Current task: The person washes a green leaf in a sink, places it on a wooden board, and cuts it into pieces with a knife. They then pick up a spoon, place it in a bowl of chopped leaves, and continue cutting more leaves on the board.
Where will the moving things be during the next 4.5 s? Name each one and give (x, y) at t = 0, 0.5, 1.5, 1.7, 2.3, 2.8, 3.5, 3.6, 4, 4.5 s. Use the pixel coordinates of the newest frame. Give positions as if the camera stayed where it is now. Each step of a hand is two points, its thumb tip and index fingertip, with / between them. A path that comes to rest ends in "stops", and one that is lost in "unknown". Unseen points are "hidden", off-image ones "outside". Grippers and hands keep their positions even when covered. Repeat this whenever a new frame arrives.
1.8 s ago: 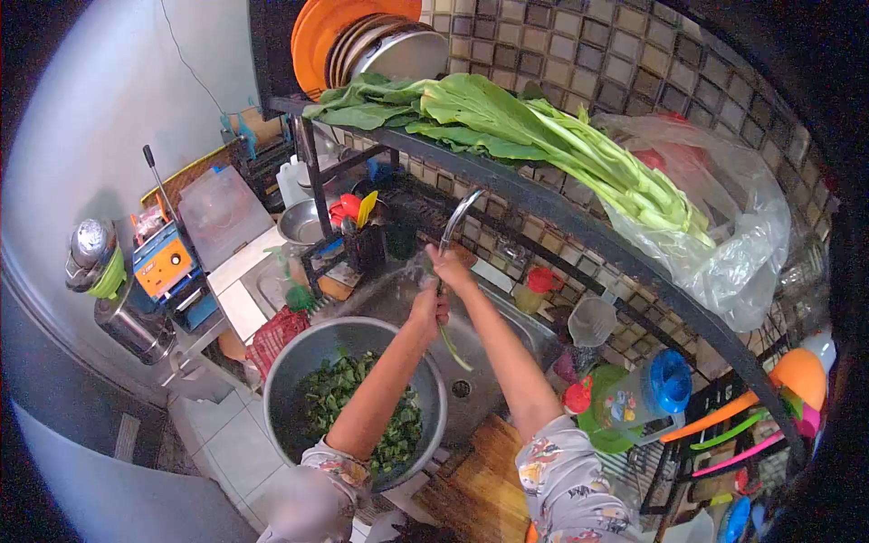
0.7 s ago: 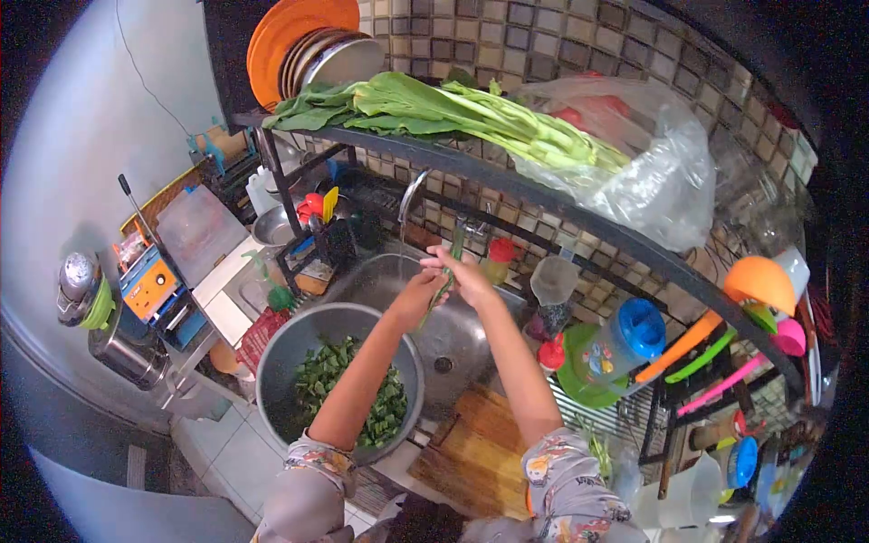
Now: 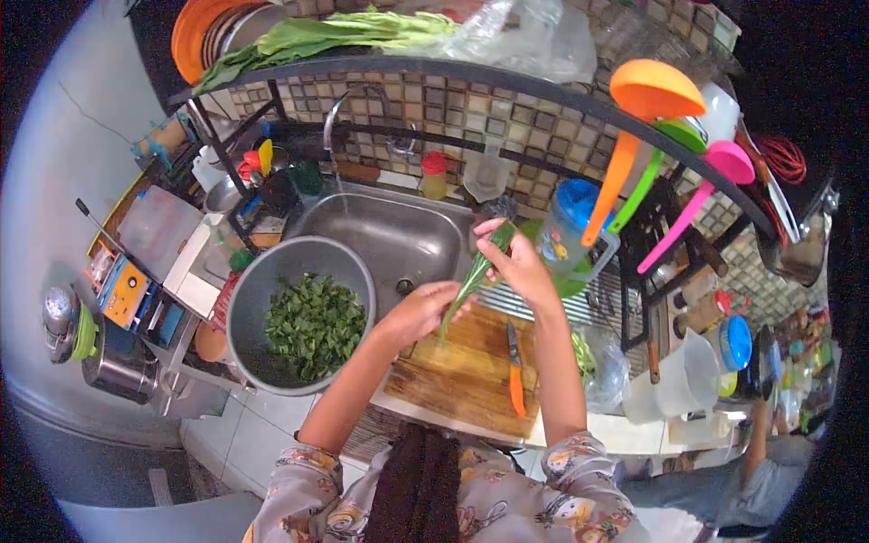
short green leaf: (482, 262) (472, 329) (485, 345) (479, 348) (469, 346) (484, 368) (485, 368) (487, 369) (489, 370) (481, 373)
long-stemmed green leaf: (472, 278) (460, 334) (464, 331) (461, 331) (452, 342) stops
orange-handled knife: (515, 369) (515, 369) (515, 353) (516, 359) (499, 380) (506, 387) (498, 383) (496, 380) (510, 407) (501, 395)
left hand: (460, 283)/(473, 294) (437, 330)/(437, 341) (468, 356)/(469, 343) (451, 342)/(452, 332) (454, 363)/(456, 355) (481, 377)/(480, 367) (485, 375)/(484, 371) (485, 376)/(485, 372) (484, 378)/(485, 372) (477, 382)/(476, 378)
right hand: (478, 240)/(476, 240) (494, 318)/(493, 313) (509, 380)/(524, 370) (516, 390)/(527, 381) (502, 393)/(506, 387) (510, 404)/(516, 411) (501, 398)/(509, 404) (500, 397)/(510, 401) (514, 421)/(522, 429) (506, 410)/(514, 413)

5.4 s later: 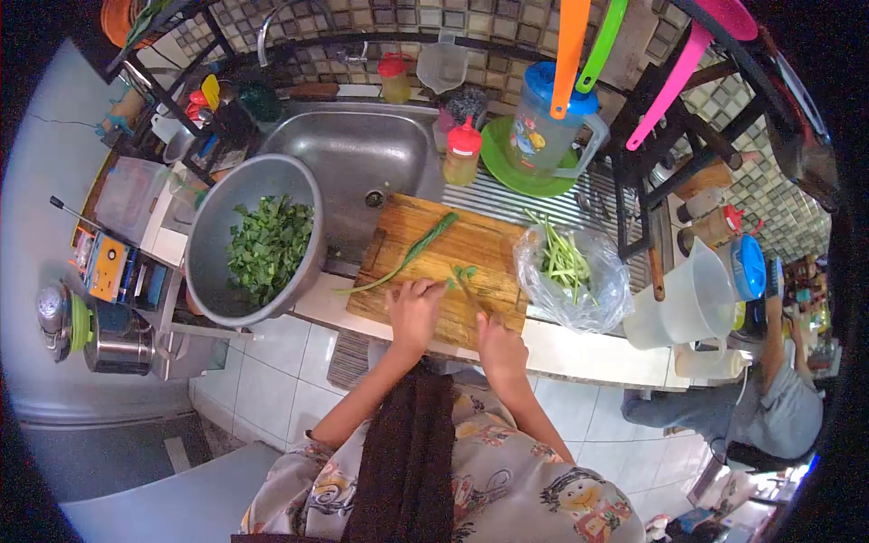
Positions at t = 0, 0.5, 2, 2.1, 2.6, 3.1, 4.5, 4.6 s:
short green leaf: (454, 278) (449, 283) (443, 282) (441, 284) stops
orange-handled knife: (474, 303) (464, 310) (455, 307) (458, 313) (478, 303) (449, 318) stops
left hand: (436, 298)/(441, 288) (439, 294)/(439, 289) (434, 298)/(434, 292) (433, 298)/(433, 292) (425, 299)/(430, 282) (424, 298)/(416, 273) (421, 299)/(420, 296) (421, 297)/(420, 296)
right hand: (479, 320)/(491, 323) (466, 325)/(481, 334) (461, 326)/(476, 329) (462, 333)/(478, 336) (479, 318)/(491, 321) (450, 339)/(462, 339) (452, 337)/(466, 336) (451, 332)/(465, 327)

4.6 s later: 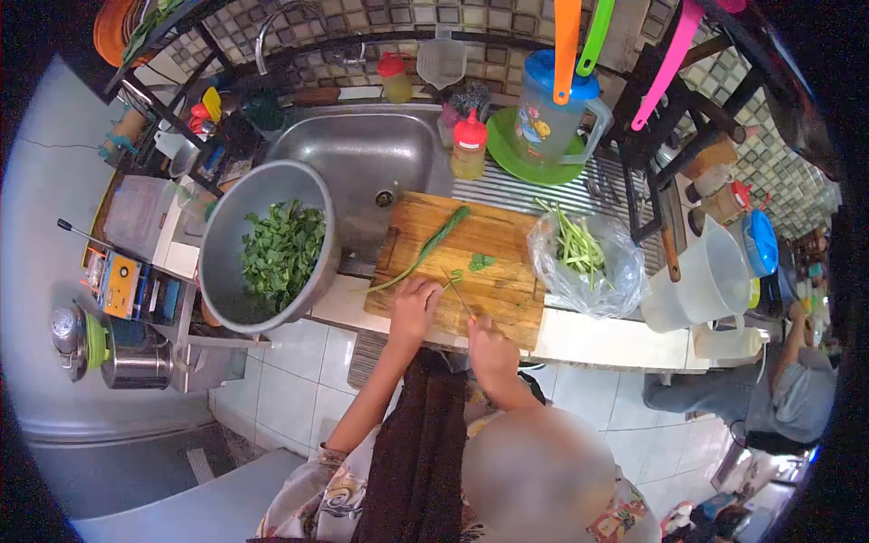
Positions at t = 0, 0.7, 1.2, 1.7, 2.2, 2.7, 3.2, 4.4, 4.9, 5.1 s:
short green leaf: (451, 278) (451, 281) (457, 275) (444, 288) (444, 287) (445, 286) (445, 285) (465, 272) (451, 270) (407, 242)
orange-handled knife: (464, 305) (463, 311) (477, 302) (463, 309) (472, 316) (455, 314) (456, 317) (494, 290) (475, 293) (442, 269)
right hand: (470, 325)/(484, 320) (468, 330)/(481, 337) (482, 325)/(493, 315) (470, 327)/(483, 331) (478, 333)/(492, 338) (458, 329)/(473, 334) (462, 334)/(477, 337) (504, 307)/(511, 313) (485, 309)/(490, 314) (450, 289)/(462, 290)

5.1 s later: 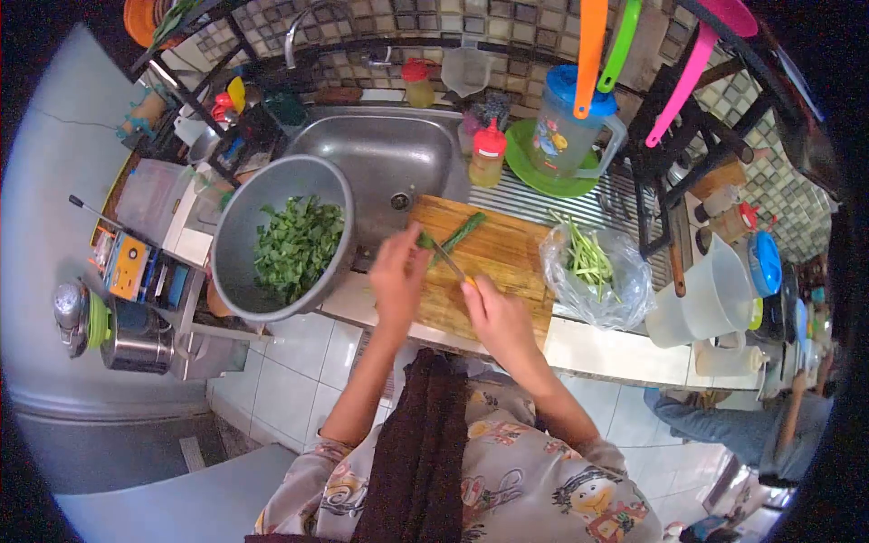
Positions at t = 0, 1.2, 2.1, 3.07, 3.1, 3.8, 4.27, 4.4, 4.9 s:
long-stemmed green leaf: (445, 247) (445, 247) (461, 272) stops
orange-handled knife: (458, 270) (517, 273) (516, 300) (508, 286) (508, 286) (499, 275) (510, 302) (509, 291) (514, 292)
left hand: (420, 255)/(416, 228) (351, 260)/(352, 248) (463, 285)/(467, 276) (484, 265)/(485, 260) (485, 265)/(485, 260) (483, 262)/(483, 261) (484, 263)/(483, 261) (484, 264)/(484, 260) (460, 276)/(464, 267)
right hand: (465, 290)/(475, 292) (526, 291)/(529, 306) (526, 319)/(527, 331) (508, 301)/(518, 310) (507, 301)/(518, 309) (500, 292)/(512, 299) (512, 322)/(525, 327) (512, 311)/(524, 317) (512, 306)/(524, 309)

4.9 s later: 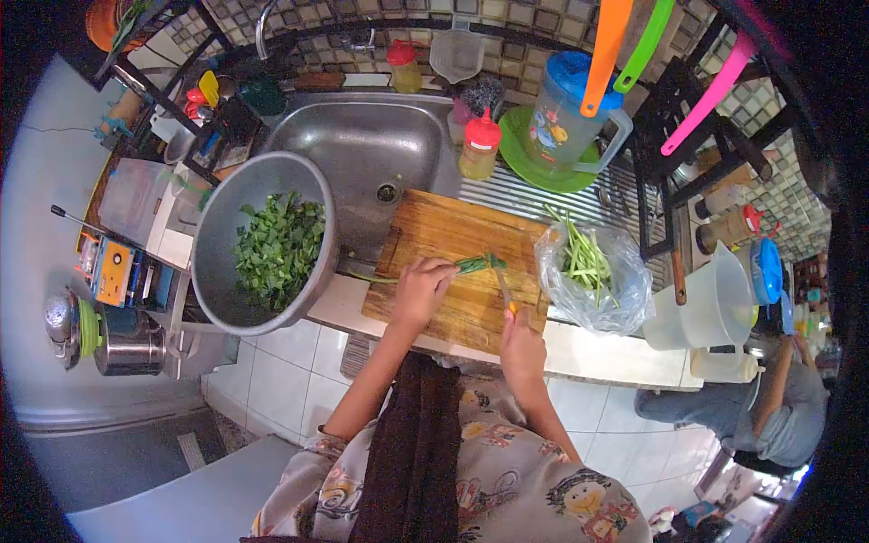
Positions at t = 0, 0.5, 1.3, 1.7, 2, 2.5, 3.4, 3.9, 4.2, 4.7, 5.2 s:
long-stemmed green leaf: (448, 270) (450, 271) (447, 271) (445, 271) (445, 271) (444, 272) (439, 273) (431, 275) stops
orange-handled knife: (508, 297) (490, 298) (488, 306) (496, 290) (482, 294) (474, 291) (483, 297) (466, 298) (469, 304) (478, 296) (482, 291)
left hand: (450, 280)/(455, 271) (449, 280)/(455, 271) (447, 279)/(453, 270) (448, 278)/(453, 271) (448, 278)/(454, 270) (449, 278)/(453, 271) (441, 280)/(440, 272) (440, 279)/(439, 273) (439, 279)/(439, 272) (438, 277)/(437, 270) (430, 281)/(436, 273)
right hand: (505, 313)/(518, 315) (489, 313)/(502, 318) (487, 324)/(499, 331) (496, 308)/(508, 316) (484, 313)/(496, 318) (472, 306)/(485, 314) (485, 315)/(498, 318) (465, 312)/(478, 318) (470, 319)/(483, 323) (480, 312)/(493, 317) (481, 303)/(493, 304)

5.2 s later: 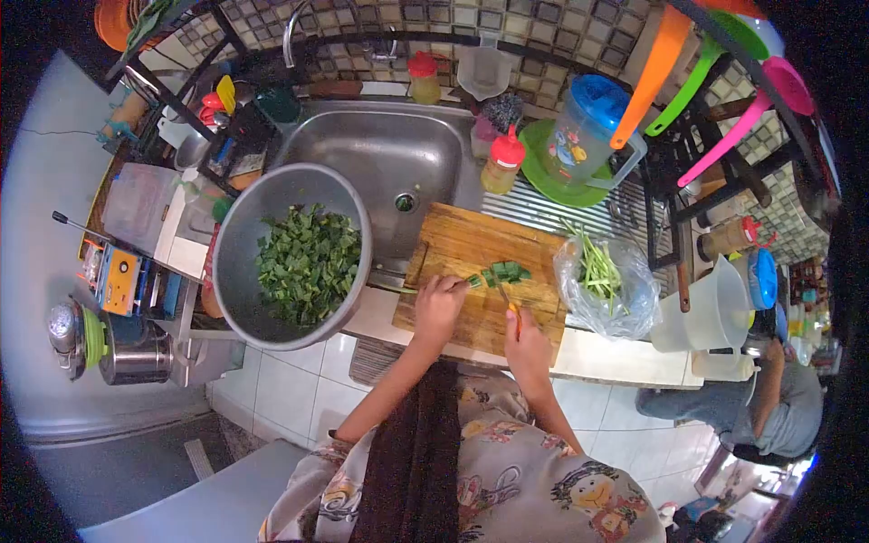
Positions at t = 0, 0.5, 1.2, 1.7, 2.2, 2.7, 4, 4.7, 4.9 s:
long-stemmed green leaf: (455, 285) (456, 284) (453, 283) (445, 287) (435, 296) stops
orange-handled knife: (509, 303) (489, 311) (489, 313) (502, 302) (489, 296) (479, 290) (473, 298) stops
metal spoon: hidden hidden hidden hidden hidden hidden (216, 119) (180, 137) (193, 158)
left hand: (460, 293)/(465, 285) (462, 290)/(462, 286) (462, 289)/(462, 287) (449, 303)/(453, 285) (368, 344)/(367, 333) (302, 385)/(301, 378) (217, 126)/(215, 126) (159, 145)/(164, 142) (161, 164)/(166, 163)
right hand: (510, 314)/(518, 314) (494, 327)/(504, 331) (492, 330)/(504, 331) (506, 317)/(517, 317) (504, 318)/(515, 314) (486, 317)/(498, 298) (413, 256)/(419, 242) (393, 235)/(400, 225) (366, 219)/(371, 213)

